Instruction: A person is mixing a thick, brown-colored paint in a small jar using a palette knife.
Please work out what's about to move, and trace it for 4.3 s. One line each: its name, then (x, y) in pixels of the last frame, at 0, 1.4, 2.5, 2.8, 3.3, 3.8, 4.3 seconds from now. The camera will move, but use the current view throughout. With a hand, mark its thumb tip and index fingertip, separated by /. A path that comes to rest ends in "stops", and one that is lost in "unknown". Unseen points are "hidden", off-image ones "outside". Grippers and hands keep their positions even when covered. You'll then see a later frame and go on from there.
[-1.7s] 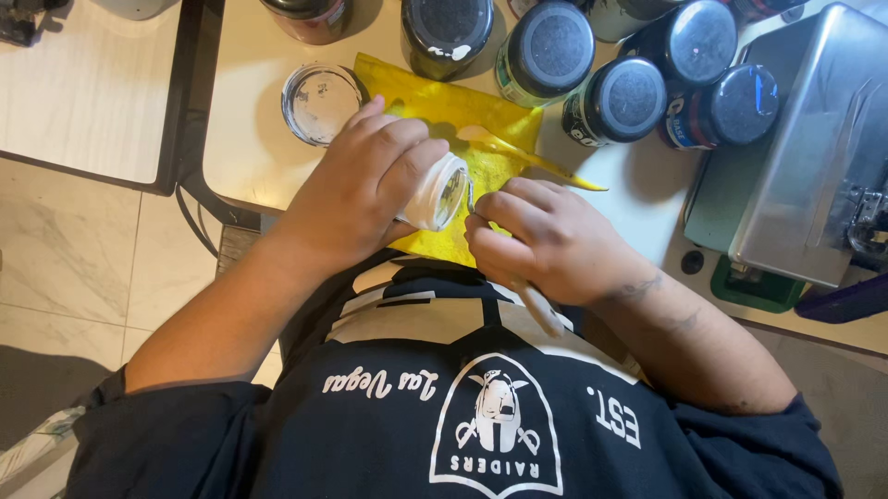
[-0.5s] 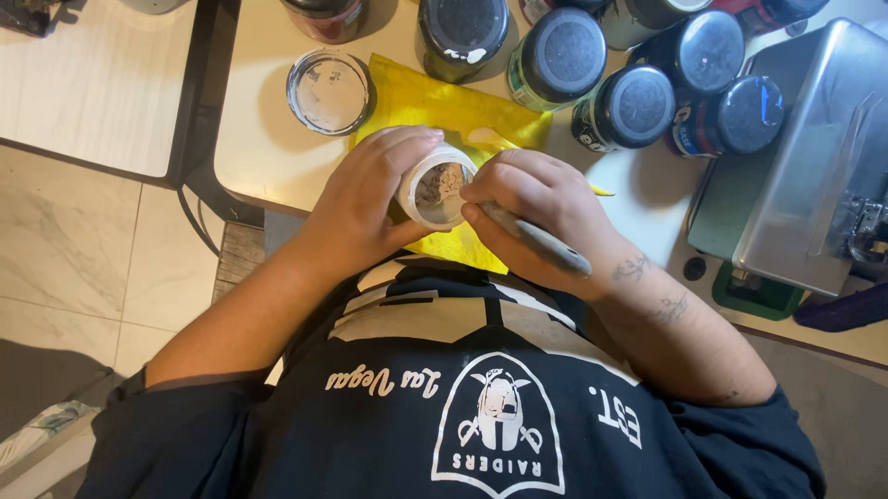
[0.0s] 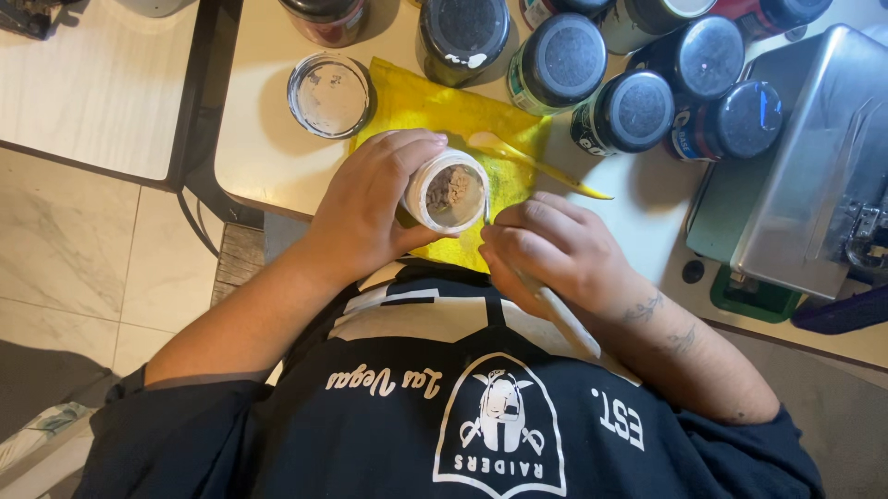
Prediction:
small white paint jar: (448, 191) (450, 180) (447, 178) (421, 182) (423, 185) (431, 182) (440, 182)
metal palette knife: (522, 274) (583, 252) (563, 249) (565, 229) (507, 207) stops
yellow plastic spatula: (538, 165) (538, 165) (538, 165) (538, 165) (540, 164) (564, 178) (532, 229)
left hand: (460, 223)/(443, 148) (465, 229)/(439, 137) (464, 227)/(437, 137) (453, 215)/(403, 139) (459, 217)/(408, 139) (461, 239)/(430, 141) (465, 241)/(441, 144)
right hand: (494, 238)/(494, 248) (583, 267)/(555, 256) (549, 261)/(541, 250) (560, 235)/(551, 238) (562, 185)/(558, 170) (599, 270)/(559, 235) (520, 235)/(510, 223)

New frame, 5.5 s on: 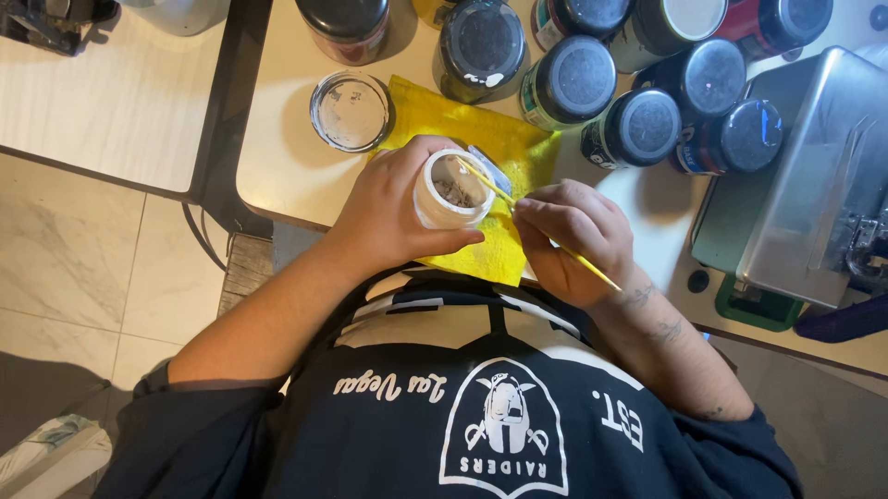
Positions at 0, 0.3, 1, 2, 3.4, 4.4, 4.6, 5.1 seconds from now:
small white paint jar: (452, 190) (452, 193) (451, 190) (472, 202) (465, 215) (461, 217) (461, 216) (471, 216)
yellow plastic spatula: (537, 225) (511, 231) (516, 224) (539, 224) (551, 239) (556, 201) (556, 206) (530, 267)
left hand: (481, 240)/(455, 154) (476, 248)/(456, 158) (479, 241)/(458, 154) (490, 235)/(472, 159) (475, 225)/(473, 190) (476, 228)/(499, 216) (472, 230)/(495, 215) (470, 220)/(493, 199)
right hand: (518, 216)/(516, 212) (503, 234)/(488, 229) (507, 229)/(494, 223) (522, 230)/(516, 228) (533, 231)/(521, 236) (543, 200)/(530, 220) (539, 202)/(522, 217) (513, 270)/(510, 257)

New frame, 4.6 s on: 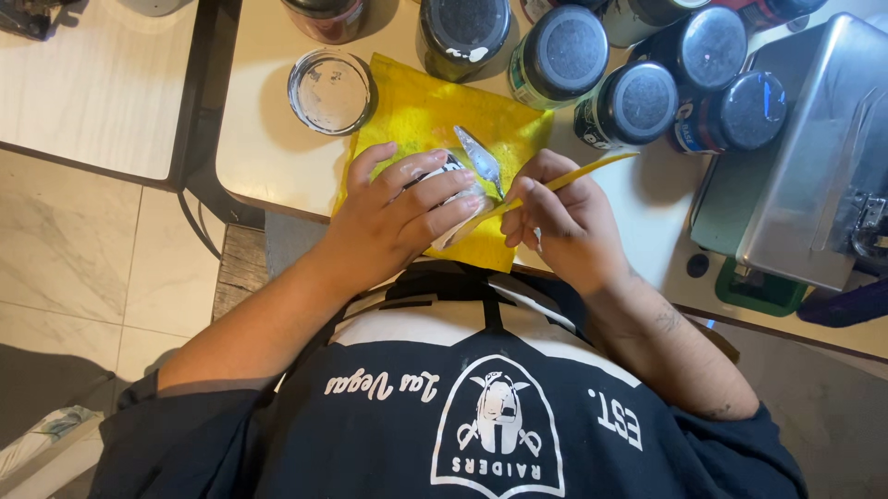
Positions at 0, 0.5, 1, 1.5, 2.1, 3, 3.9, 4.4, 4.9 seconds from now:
small white paint jar: (447, 201) (457, 201) (460, 196) (467, 185) (470, 184) (462, 170) (463, 196) (454, 205) (424, 181)
yellow plastic spatula: (544, 189) (517, 252) (530, 229) (540, 216) (532, 186) (543, 215) (540, 201) (538, 198) (515, 229)
left hand: (460, 216)/(481, 199) (457, 206)/(478, 183) (457, 194)/(477, 165) (466, 192)/(483, 147) (463, 186)/(484, 145) (473, 191)/(468, 122) (460, 201)/(480, 167) (457, 213)/(483, 193) (418, 230)/(428, 145)
right hand: (527, 185)/(510, 201) (500, 256)/(497, 242) (503, 226)/(507, 225) (524, 216)/(521, 213) (510, 186)/(507, 192) (515, 201)/(519, 202) (525, 187)/(529, 203) (513, 195)/(499, 215) (515, 233)/(483, 222)

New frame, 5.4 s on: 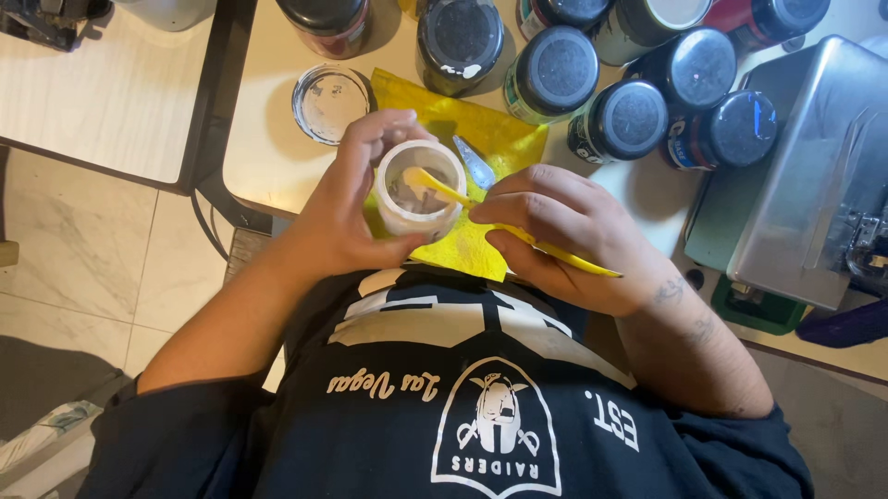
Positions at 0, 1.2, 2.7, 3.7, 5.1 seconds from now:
small white paint jar: (420, 186) (436, 210) stops
yellow plastic spatula: (511, 229) (495, 217) (495, 265) (489, 249) (505, 258)
left hand: (432, 249)/(410, 119) (443, 260)/(456, 172) (451, 249)/(460, 174) (452, 245)/(451, 168) (453, 244)/(452, 169)
right hand: (495, 236)/(477, 218) (471, 211)/(471, 208) (477, 261)/(464, 254) (476, 245)/(460, 234) (484, 253)/(474, 249)

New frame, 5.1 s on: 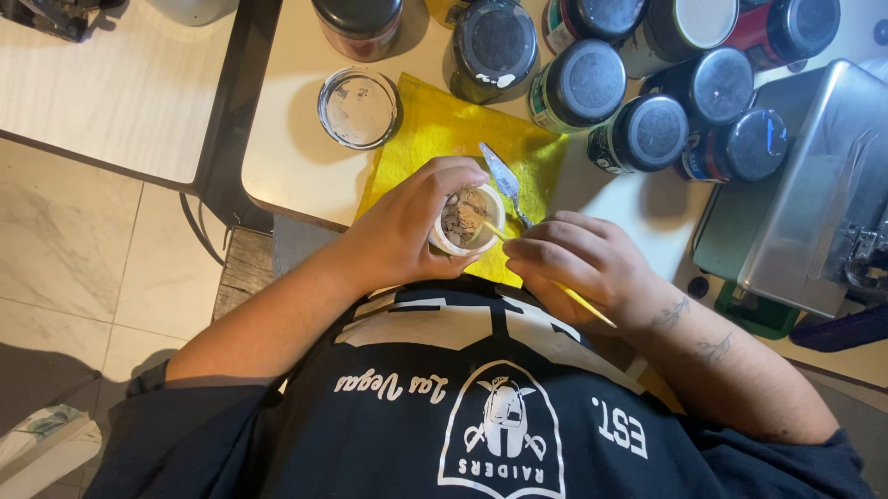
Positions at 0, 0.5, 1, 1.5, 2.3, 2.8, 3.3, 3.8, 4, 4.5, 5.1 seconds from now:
small white paint jar: (466, 219) (468, 220) (465, 225) (469, 226) (466, 229) (467, 230) (474, 222) (487, 233) stops
yellow plastic spatula: (538, 268) (529, 258) (518, 249) (546, 275) (524, 239) (512, 227) (534, 256) (545, 209) (552, 234) (541, 234) (557, 232)
left hand: (478, 252)/(485, 178) (485, 252)/(485, 182) (484, 255)/(490, 187) (477, 256)/(487, 193) (481, 254)/(490, 192) (486, 252)/(494, 191) (489, 260)/(495, 169) (498, 257)/(498, 192) (506, 263)/(499, 191) stops
right hand: (518, 263)/(506, 258) (510, 255)/(497, 252) (498, 241)/(486, 241) (532, 279)/(505, 280) (497, 241)/(488, 238) (485, 224)/(485, 217) (513, 245)/(497, 244) (523, 206)/(519, 223) (529, 238)/(522, 236) (518, 236)/(524, 230) (529, 228)/(517, 239)

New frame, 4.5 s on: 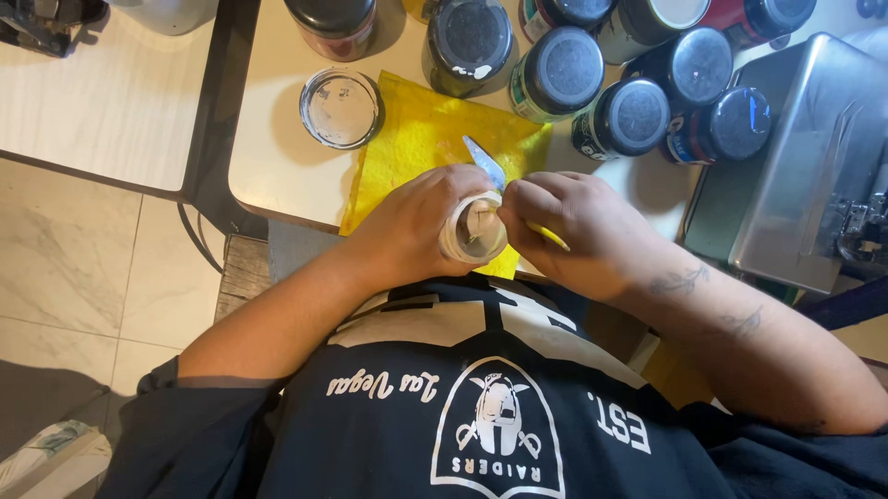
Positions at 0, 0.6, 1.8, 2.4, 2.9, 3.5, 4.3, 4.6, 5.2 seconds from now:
small white paint jar: (475, 229) (473, 227) (468, 223) (462, 214) (450, 193) (452, 192) (458, 193) stops
yellow plastic spatula: (527, 223) (543, 220) (528, 255) (513, 234) (494, 214) (530, 210) (562, 244) (570, 250) (570, 228)
left hand: (490, 254)/(490, 187) (492, 258)/(484, 190) (480, 261)/(486, 185) (476, 254)/(485, 175) (462, 256)/(473, 151) (471, 239)/(464, 149) (473, 238)/(467, 151) (475, 241)/(467, 152) (476, 246)/(469, 153)
right hand: (504, 227)/(510, 221) (515, 218)/(504, 230) (512, 257)/(501, 252) (489, 241)/(483, 221) (493, 224)/(467, 201) (499, 205)/(488, 210) (546, 234)/(536, 245) (551, 237)/(539, 240) (544, 225)/(531, 218)

